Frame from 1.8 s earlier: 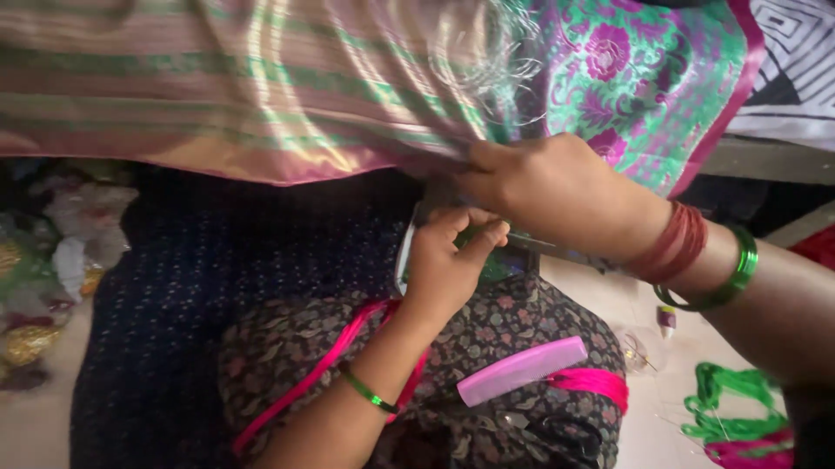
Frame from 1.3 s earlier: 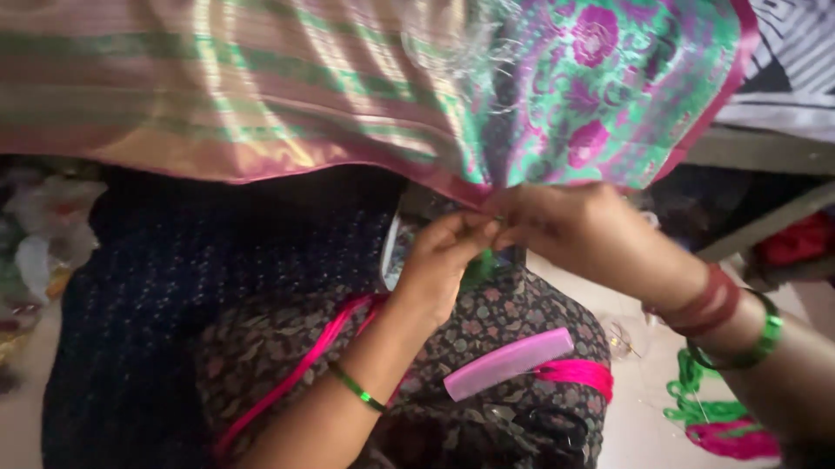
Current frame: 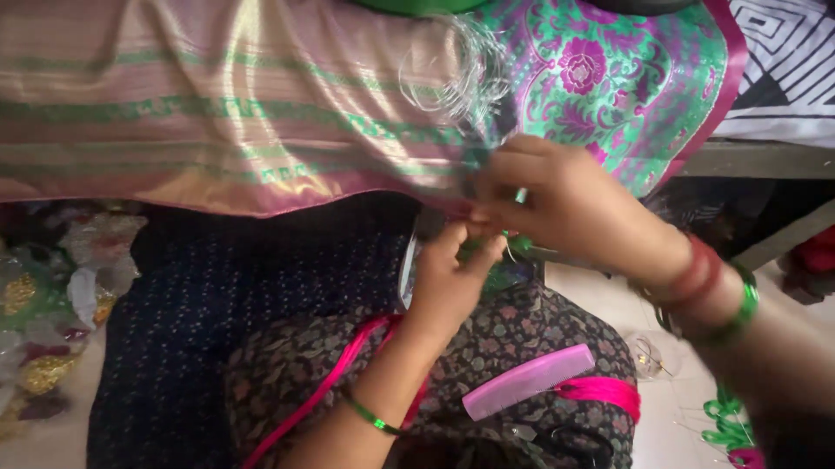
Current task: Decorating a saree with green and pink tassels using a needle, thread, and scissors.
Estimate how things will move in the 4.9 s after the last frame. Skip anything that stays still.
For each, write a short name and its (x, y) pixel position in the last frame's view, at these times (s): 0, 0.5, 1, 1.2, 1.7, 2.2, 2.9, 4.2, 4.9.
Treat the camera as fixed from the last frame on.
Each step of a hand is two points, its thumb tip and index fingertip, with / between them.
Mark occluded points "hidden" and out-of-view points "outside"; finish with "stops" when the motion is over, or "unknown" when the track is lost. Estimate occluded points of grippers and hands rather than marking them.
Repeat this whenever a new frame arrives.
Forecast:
pink and green silk saree: (391, 104) (402, 109) (415, 113) (416, 114) (406, 111) stops
green silk thread tuft: (485, 253) (504, 257) (513, 269) (501, 259) (522, 268) (521, 261) (517, 264) (527, 274) (528, 258)
left hand: (498, 245)/(491, 239) (504, 246)/(489, 241) (509, 244)/(498, 243) (486, 236)/(478, 228) (517, 253)/(514, 246) (505, 255)/(502, 248) (501, 251)/(498, 248) (512, 237)/(510, 230) (524, 238)/(522, 227)
right hand: (480, 217)/(491, 200) (520, 231)/(511, 234) (522, 232)/(518, 238) (520, 233)/(515, 239) (532, 246)/(532, 234) (555, 232)/(539, 217) (527, 244)/(526, 227) (551, 245)/(547, 230) (549, 251)/(549, 237)

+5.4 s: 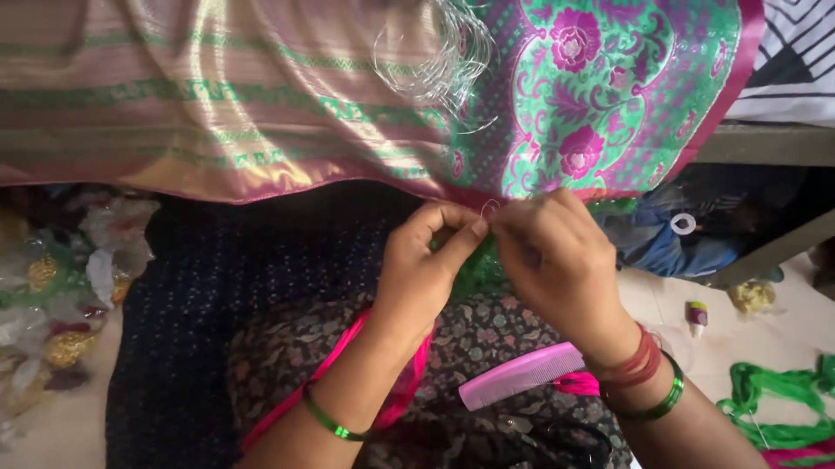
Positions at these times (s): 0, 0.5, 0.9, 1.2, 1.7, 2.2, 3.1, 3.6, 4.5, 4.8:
black-handled scissors: (548, 435) (548, 435) (548, 435) (548, 435) (548, 435) (581, 454) outside (601, 355) (640, 281) (604, 260)
green silk thread tuft: (480, 263) (490, 256) (497, 252) (483, 253) (489, 249) (488, 250) (481, 248) (485, 272) (477, 255) (478, 257)
left hand: (481, 227)/(479, 227) (482, 233)/(474, 227) (488, 234)/(483, 229) (491, 232)/(486, 228) (475, 208)/(474, 208) (498, 255)/(494, 252) (486, 222)/(481, 224) (461, 236)/(459, 240) (486, 227)/(495, 225) (481, 232)/(494, 233)
right hand: (503, 225)/(502, 215) (512, 230)/(509, 212) (536, 227)/(539, 218) (505, 247)/(511, 224) (524, 228)/(528, 225) (514, 317)/(505, 296) outside (631, 422)/(616, 398) (663, 353)/(685, 329) (634, 325)/(669, 299)

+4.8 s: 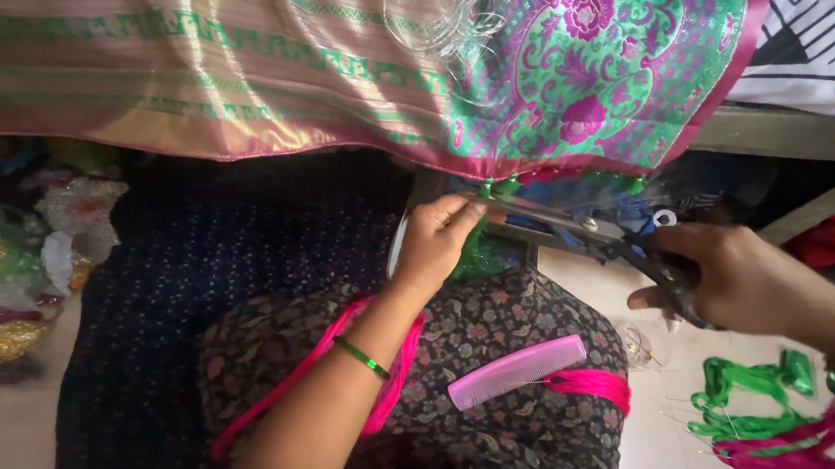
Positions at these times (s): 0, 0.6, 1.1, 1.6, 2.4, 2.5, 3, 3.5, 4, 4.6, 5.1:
black-handled scissors: (607, 234) (581, 221) (582, 233) hidden hidden hidden hidden (545, 412) stops
pink and green silk saree: (391, 81) (391, 81) (391, 81) (391, 81) (391, 81) (391, 81) (417, 98) (412, 86) (423, 84) (427, 90) (467, 124)
green silk thread tuft: (475, 237) (479, 244) (476, 244) (461, 246) (480, 269) (470, 265) (474, 238) hidden hidden hidden hidden
left hand: (481, 208)/(494, 209) (484, 211)/(494, 216) (482, 212)/(487, 214) (461, 223)/(469, 224) (497, 244)/(515, 250) (484, 241)/(501, 245) (427, 268)/(416, 256) (491, 183)/(504, 181) (502, 185)/(515, 187) (500, 192)/(510, 184) (501, 182)/(523, 179)
right hand: (633, 302)/(667, 276) (598, 296)/(626, 249) (616, 302)/(634, 274) outside/(640, 459) (473, 280)/(424, 299) (484, 273)/(443, 273) (570, 210)/(568, 212) (524, 240)/(527, 213) (533, 263)/(531, 252) (530, 257)/(530, 243) (729, 314)/(729, 309)

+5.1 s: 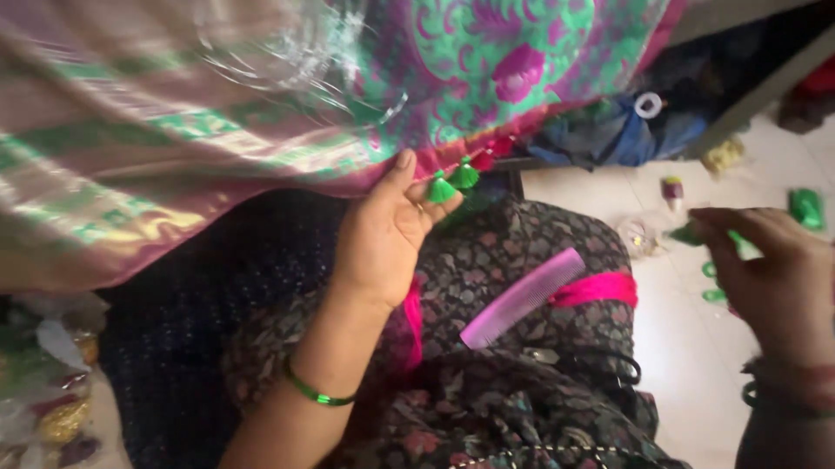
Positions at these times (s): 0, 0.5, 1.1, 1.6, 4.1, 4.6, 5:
black-handled scissors: (564, 360) (589, 354) (619, 348) (647, 217) (556, 362) stops
pink and green silk saree: (339, 104) (354, 134) (295, 114) (263, 107) (280, 138) stops
green silk thread skein with needle: (689, 234) (600, 280) (600, 280) (600, 280) (600, 280) (587, 280) (573, 279)
left hand: (406, 160)/(431, 147) (472, 166)/(476, 147) (470, 189)/(467, 160) (462, 203)/(468, 179) unknown
right hand: (707, 222)/(707, 216) (581, 362)/(560, 341) (666, 381)/(635, 361) (734, 294)/(747, 249) (533, 301)/(526, 283) (548, 276)/(543, 267) (589, 282)/(578, 266)

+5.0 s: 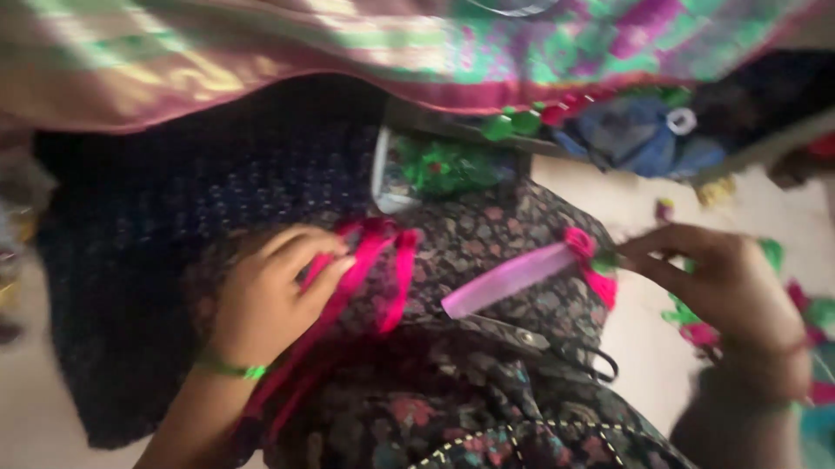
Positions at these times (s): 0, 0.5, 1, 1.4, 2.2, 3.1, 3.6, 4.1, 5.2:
pink and green silk saree: (404, 46) (404, 46) outside outside outside outside outside outside outside
green silk thread skein with needle: (605, 262) (636, 214) (542, 182) (527, 186) (496, 195) (811, 133) (508, 180) (515, 191) (603, 233)
left hand: (352, 267)/(341, 257) (546, 261)/(535, 249) (484, 132)/(487, 125) (508, 156)/(515, 143) (506, 150)/(507, 144) (515, 143)/(522, 139) (506, 128)/(520, 138) (518, 118)/(550, 114) (512, 155)/(518, 134)
right hand: (637, 262)/(629, 245) (693, 184)/(692, 176) (543, 171)/(547, 161) (529, 175)/(523, 180) (525, 156)/(520, 149) (609, 135)/(633, 120) (546, 126)/(558, 124) (630, 74)/(636, 73) (788, 348)/(764, 345)

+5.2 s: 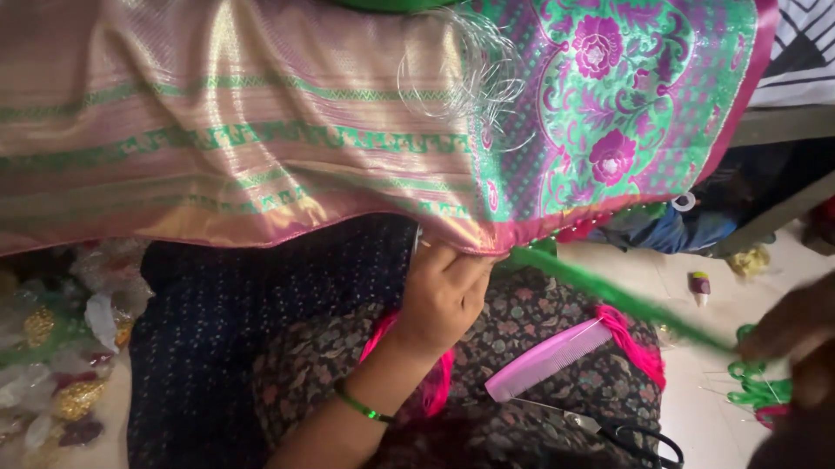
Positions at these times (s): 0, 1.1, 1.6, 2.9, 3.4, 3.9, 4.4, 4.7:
pink plastic comb: (548, 358) (548, 358) (548, 358) (547, 362) (606, 325) (582, 246) (579, 271) (528, 399)
pink and green silk saree: (391, 120) (429, 133) (435, 150) (403, 132) (370, 103) (364, 101) (363, 96) (376, 95)
green silk thread skein with needle: (613, 294) (499, 258) (492, 249) (477, 256) (471, 245) (463, 256) (466, 231) (478, 247)
left hand: (501, 253)/(504, 236) (506, 226)/(512, 215) (494, 221)/(496, 202) (489, 205)/(491, 195) (478, 201)/(484, 209) (474, 200)/(480, 208) (473, 199)/(476, 202) (484, 224)/(492, 230)
right hand: (815, 404)/(792, 402) (522, 246)/(514, 241) (589, 318)/(565, 299) (538, 362)/(512, 344) (550, 280)/(518, 275) (543, 248)/(520, 229) (554, 275)/(519, 257) (530, 392)/(501, 372)

